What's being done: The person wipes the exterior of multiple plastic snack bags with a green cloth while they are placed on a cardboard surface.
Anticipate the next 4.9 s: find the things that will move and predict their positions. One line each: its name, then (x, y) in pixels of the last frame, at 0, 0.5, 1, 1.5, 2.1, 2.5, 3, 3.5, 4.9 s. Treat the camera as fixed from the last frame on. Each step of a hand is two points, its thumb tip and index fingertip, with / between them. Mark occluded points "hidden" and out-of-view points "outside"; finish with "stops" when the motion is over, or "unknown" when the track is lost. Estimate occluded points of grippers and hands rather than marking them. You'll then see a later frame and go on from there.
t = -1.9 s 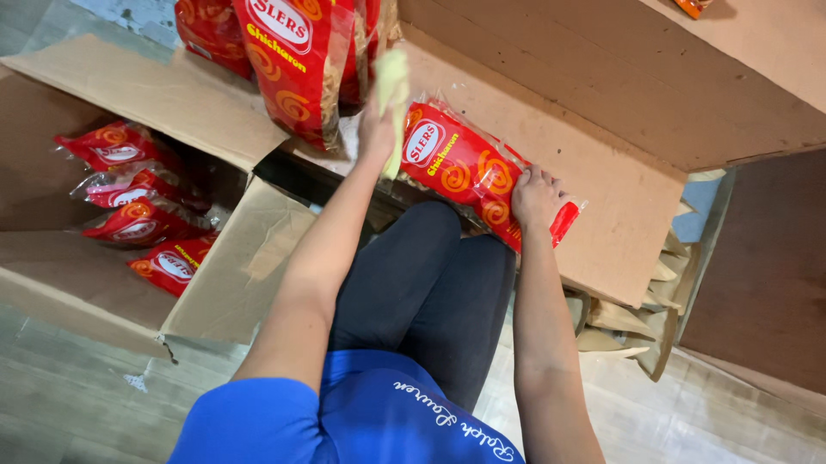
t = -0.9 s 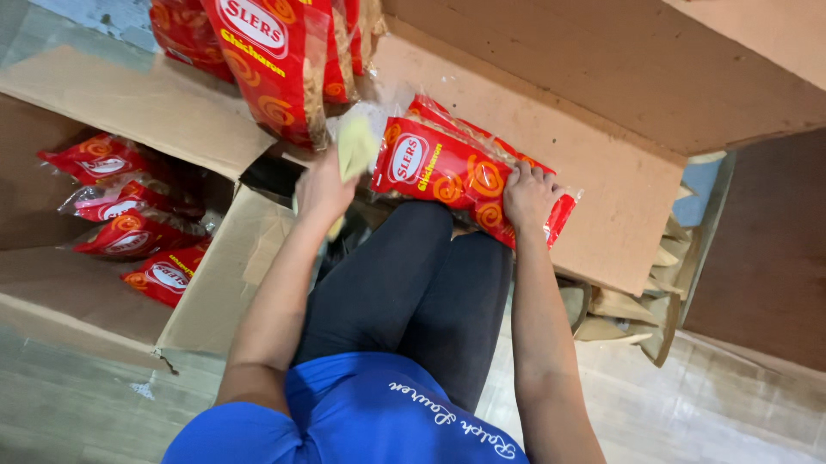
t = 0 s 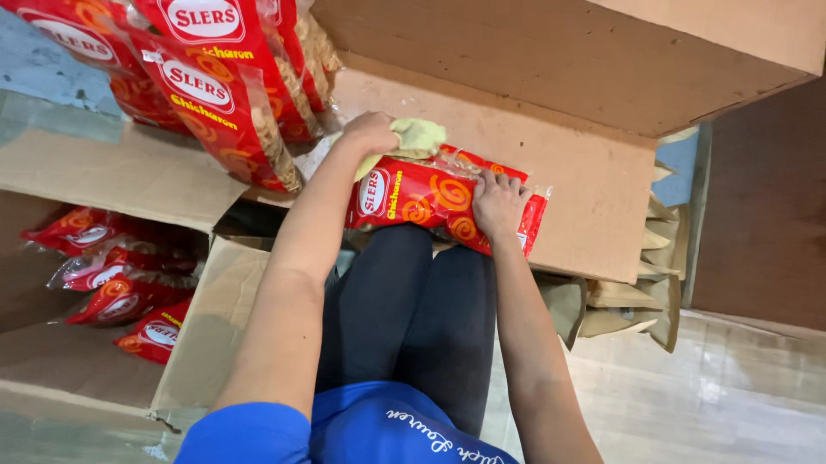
light green cloth: (410, 138) (359, 140) (343, 240) (403, 194) (512, 181) (535, 178) (559, 200) (593, 170) (423, 115)
tied bundle of red chicharon bags: (445, 198) (440, 198) (440, 195) (464, 205) (443, 196) (440, 196) (452, 199) (481, 167) (467, 191)
left hand: (400, 155)/(407, 144) (371, 149)/(365, 152) (370, 214)/(376, 218) (402, 219)/(398, 187) (471, 163)/(457, 156) (469, 170)/(457, 160) (392, 133)/(383, 153) (413, 94)/(409, 78) (391, 119)/(393, 118)
right hand: (479, 182)/(482, 177) (477, 181)/(480, 178) (479, 183)/(482, 180) (462, 201)/(468, 173) (507, 211)/(513, 195) (513, 189)/(534, 176) (548, 193)/(541, 201) (610, 167)/(571, 185) (419, 154)/(411, 113)

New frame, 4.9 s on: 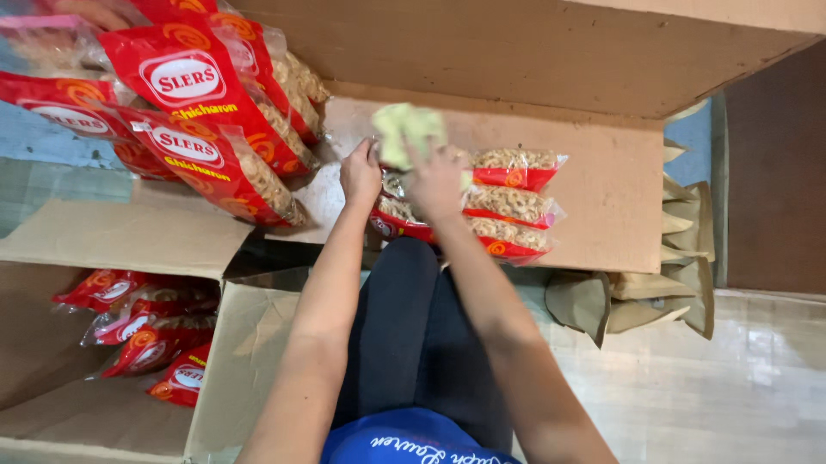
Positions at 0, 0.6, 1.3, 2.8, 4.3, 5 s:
light green cloth: (409, 134) (573, 148) (498, 139) (583, 185) (609, 159) (527, 153)
left hand: (379, 141)/(381, 139) (382, 142)/(383, 148) (376, 135)/(390, 135) (451, 136)/(465, 119) (547, 185)/(582, 172) (559, 223)/(561, 190)
right hand: (410, 173)/(397, 133) (575, 158)/(585, 160) (490, 152)/(487, 140) (576, 187)/(591, 179) (612, 161)/(610, 138) (512, 163)/(513, 164)

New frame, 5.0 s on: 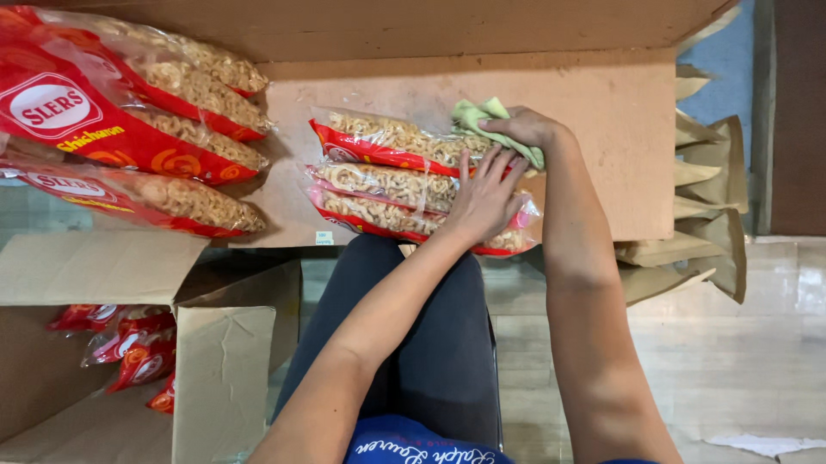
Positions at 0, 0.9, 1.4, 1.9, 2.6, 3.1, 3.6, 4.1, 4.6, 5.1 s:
light green cloth: (488, 124) (516, 139) (524, 164) (536, 209) (575, 264) (461, 147) (461, 124) (439, 139) (435, 136) (383, 123)
tied bundle of red chicharon bags: (419, 180) (419, 183) (416, 183) (411, 181) (415, 179) (403, 187) (402, 196) (402, 189) (407, 185) (402, 182)
left hand: (533, 203)/(533, 163) (528, 197)/(496, 138) (520, 197)/(489, 139) (514, 196)/(488, 138) (515, 174)/(486, 134) (496, 139)/(479, 126) (465, 144)/(403, 74) (481, 205)/(474, 138) (504, 146)/(497, 143) (437, 143)/(414, 153)
right hand: (467, 140)/(476, 137) (489, 128)/(493, 137) (511, 152)/(508, 176) (524, 214)/(514, 218) (582, 263)/(590, 253) (484, 132)/(489, 97) (501, 159)/(498, 161) (496, 161)/(472, 131) (503, 162)/(497, 137) (494, 159)/(486, 130)

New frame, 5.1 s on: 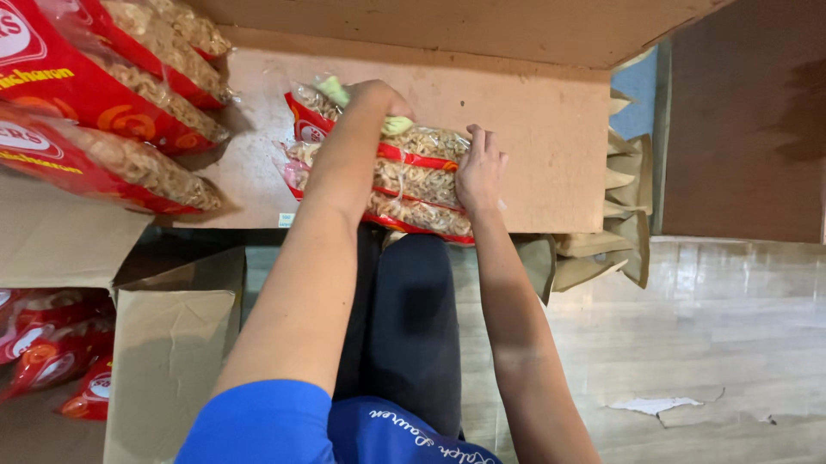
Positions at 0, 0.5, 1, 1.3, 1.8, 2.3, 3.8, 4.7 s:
light green cloth: (365, 108) (323, 100) (282, 113) (288, 138) (282, 166) (312, 106) (290, 136) (297, 144)
tied bundle of red chicharon bags: (387, 168) (388, 174) (380, 172) (384, 176) (385, 182) (390, 187) (386, 178) (389, 177)
left hand: (418, 134)/(394, 141) (370, 111)/(348, 128) (317, 100)/(316, 117) (293, 90)/(319, 113) (293, 124)/(316, 146) (331, 145)/(329, 132) (285, 140)/(292, 125) (327, 191)/(316, 160)
right hand: (470, 153)/(465, 126) (469, 154)/(460, 129) (469, 150)/(459, 131) (473, 152)/(463, 133) (469, 155)/(455, 138) stops

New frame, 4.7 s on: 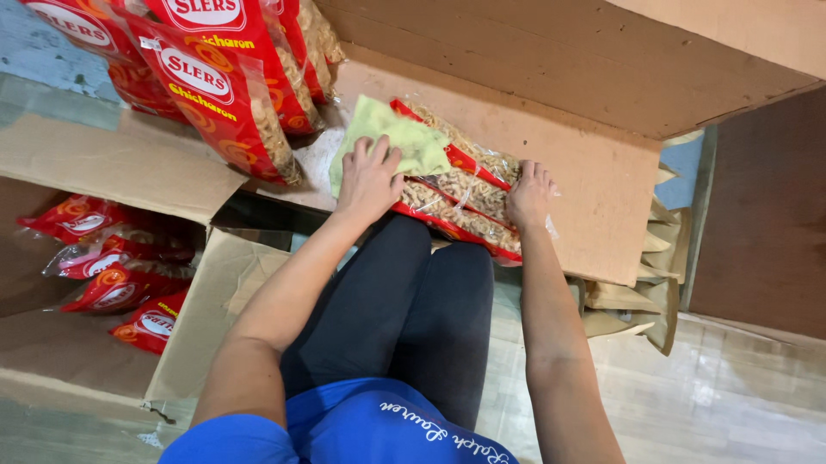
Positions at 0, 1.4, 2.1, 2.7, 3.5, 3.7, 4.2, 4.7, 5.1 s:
light green cloth: (391, 139) (371, 173) (370, 182) (388, 108) (397, 153) (395, 147) (402, 67) (401, 111) (418, 131)
left hand: (404, 183)/(402, 156) (405, 164)/(387, 172) (378, 190)/(396, 167) (406, 153)/(405, 121) (415, 177)/(413, 149) (397, 167)/(396, 145) (403, 113)/(403, 99) (475, 139)/(460, 127) (446, 119)/(431, 132)

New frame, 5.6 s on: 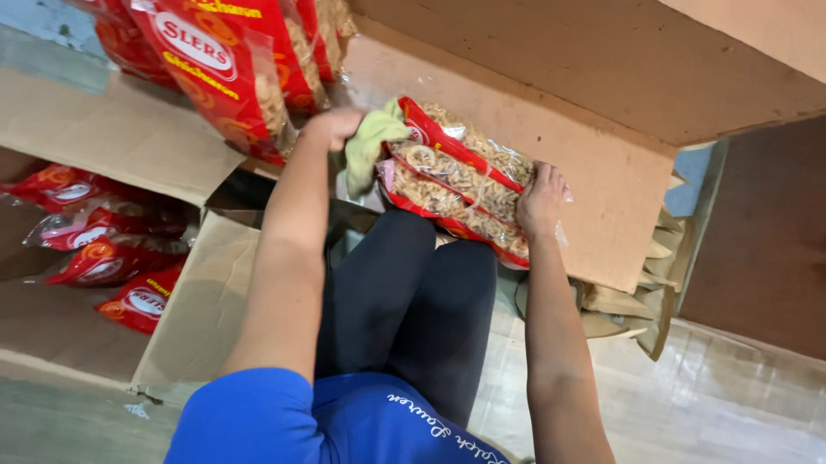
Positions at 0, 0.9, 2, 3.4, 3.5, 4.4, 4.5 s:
light green cloth: (370, 142) (386, 166) (396, 156) (451, 141) (444, 147) (669, 81) (653, 126)
tied bundle of red chicharon bags: (462, 180) (468, 180) (476, 183) (484, 200) stops
left hand: (394, 127)/(393, 133) (383, 141)/(389, 151) (440, 161)/(400, 131) (454, 136)/(450, 113) (447, 148)/(444, 125) unknown
right hand: (533, 186)/(534, 164) (535, 188)/(539, 169) (535, 189)/(541, 171) (477, 159)/(493, 143) (473, 164)/(494, 136) (713, 153)/(753, 126) (682, 211)/(717, 173)

